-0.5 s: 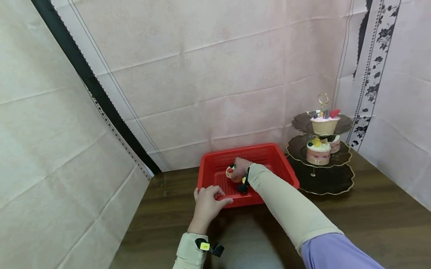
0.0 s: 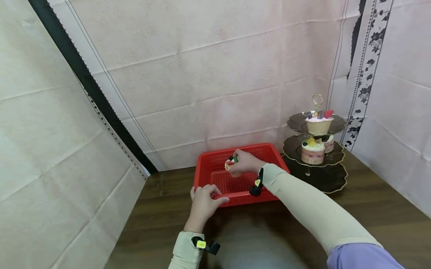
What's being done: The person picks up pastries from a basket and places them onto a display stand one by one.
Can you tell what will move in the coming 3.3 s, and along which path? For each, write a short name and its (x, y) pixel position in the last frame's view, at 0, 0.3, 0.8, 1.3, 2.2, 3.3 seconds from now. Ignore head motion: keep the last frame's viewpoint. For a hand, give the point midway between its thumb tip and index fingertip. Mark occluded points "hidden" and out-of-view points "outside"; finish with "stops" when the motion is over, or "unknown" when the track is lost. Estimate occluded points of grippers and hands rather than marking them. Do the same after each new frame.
small cupcake with red and green fruit topping: (231, 163) (242, 160) (270, 165) (293, 172) (313, 178) (313, 174)
right hand: (230, 165) (240, 162) (267, 165) (289, 171) (309, 178) (311, 174)

